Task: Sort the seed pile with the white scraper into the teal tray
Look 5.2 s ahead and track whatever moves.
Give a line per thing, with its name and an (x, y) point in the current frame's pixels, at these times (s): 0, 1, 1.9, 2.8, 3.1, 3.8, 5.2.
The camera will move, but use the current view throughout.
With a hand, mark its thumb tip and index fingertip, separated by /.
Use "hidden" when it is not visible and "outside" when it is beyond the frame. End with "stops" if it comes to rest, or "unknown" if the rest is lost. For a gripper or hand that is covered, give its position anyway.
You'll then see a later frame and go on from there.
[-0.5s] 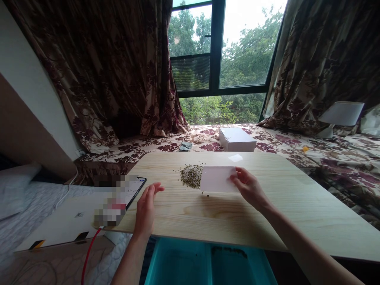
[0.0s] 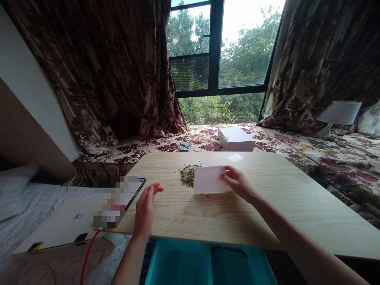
white plastic scraper: (212, 180) (231, 189) (222, 176) (222, 178) (221, 176) (223, 177) (218, 177)
left hand: (151, 185)/(158, 184) (151, 185)/(158, 184) (166, 186)/(167, 185) (171, 195)/(171, 186) stops
right hand: (221, 174)/(219, 171) (240, 183)/(238, 181) (231, 172)/(231, 170) (231, 173)/(231, 171) (231, 172)/(230, 169) (231, 171)/(231, 170) (226, 173)/(224, 169)

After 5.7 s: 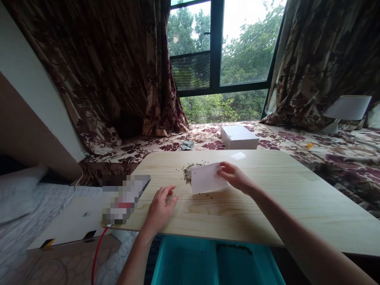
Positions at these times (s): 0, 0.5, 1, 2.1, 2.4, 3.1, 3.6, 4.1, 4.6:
white plastic scraper: (209, 178) (211, 183) (215, 189) (234, 172) (231, 168) (231, 169) (233, 175) (238, 176) (237, 177)
right hand: (218, 172)/(215, 169) (218, 176)/(216, 173) (221, 179)/(218, 176) (245, 170)/(244, 166) (241, 165)/(241, 163) (240, 166)/(240, 162) (244, 170)/(243, 165) (250, 172)/(248, 167) (248, 173)/(246, 167)

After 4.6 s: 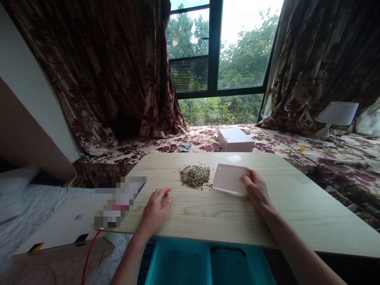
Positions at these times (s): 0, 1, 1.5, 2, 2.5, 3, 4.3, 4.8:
white plastic scraper: (232, 179) (227, 181) (226, 189) (233, 207) (229, 178) (231, 179) (227, 166) (231, 176)
right hand: (243, 175)/(241, 169) (238, 175)/(236, 170) (233, 181)/(230, 178) (238, 188)/(233, 185) (240, 173)/(240, 169) (242, 175)/(242, 170) (236, 164)/(235, 160) (238, 171)/(238, 167)

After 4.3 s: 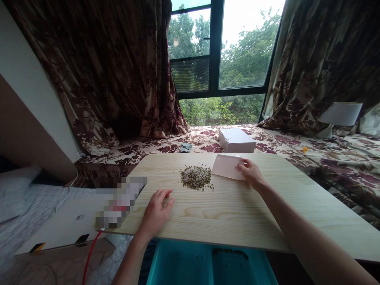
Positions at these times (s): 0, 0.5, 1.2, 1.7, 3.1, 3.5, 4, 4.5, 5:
white plastic scraper: (229, 167) (232, 177) (231, 179) (230, 181) (234, 181) (232, 176) (230, 178) (230, 179) (227, 178)
right hand: (238, 164)/(237, 160) (240, 172)/(239, 168) (241, 174)/(240, 170) (241, 175)/(239, 171) (244, 177)/(243, 173) (242, 172)/(241, 168) (239, 173)/(238, 169) (239, 174)/(237, 169) (236, 172)/(234, 168)

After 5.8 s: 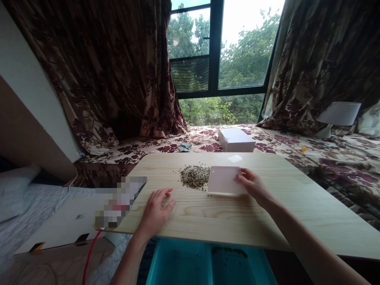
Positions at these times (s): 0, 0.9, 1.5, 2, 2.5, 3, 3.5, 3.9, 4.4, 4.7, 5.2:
white plastic scraper: (226, 180) (231, 216) (221, 177) (221, 179) (218, 179) (221, 179) (217, 179) (211, 180) (221, 209) (230, 201) (232, 178)
right hand: (236, 175)/(234, 172) (236, 197)/(233, 195) (231, 172)/(230, 169) (231, 173)/(229, 169) (228, 173)/(226, 170) (231, 173)/(229, 170) (227, 173)/(225, 171) (219, 173)/(217, 171) (226, 192)/(224, 192) (239, 186)/(235, 184) (242, 174)/(242, 170)

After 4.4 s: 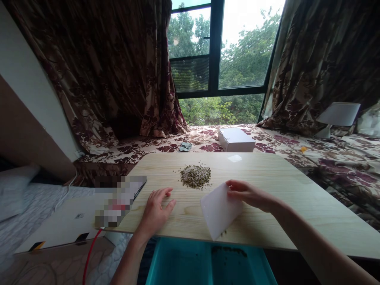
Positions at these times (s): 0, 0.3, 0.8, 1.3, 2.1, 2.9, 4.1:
white plastic scraper: (221, 209) (230, 200) (232, 177) (231, 179) (231, 180) (230, 180) (227, 181)
right hand: (226, 192)/(224, 192) (239, 186)/(235, 183) (242, 174)/(242, 170) (243, 176)/(242, 171) (242, 176)/(241, 172) (241, 176)/(240, 172) (239, 176)/(238, 172)

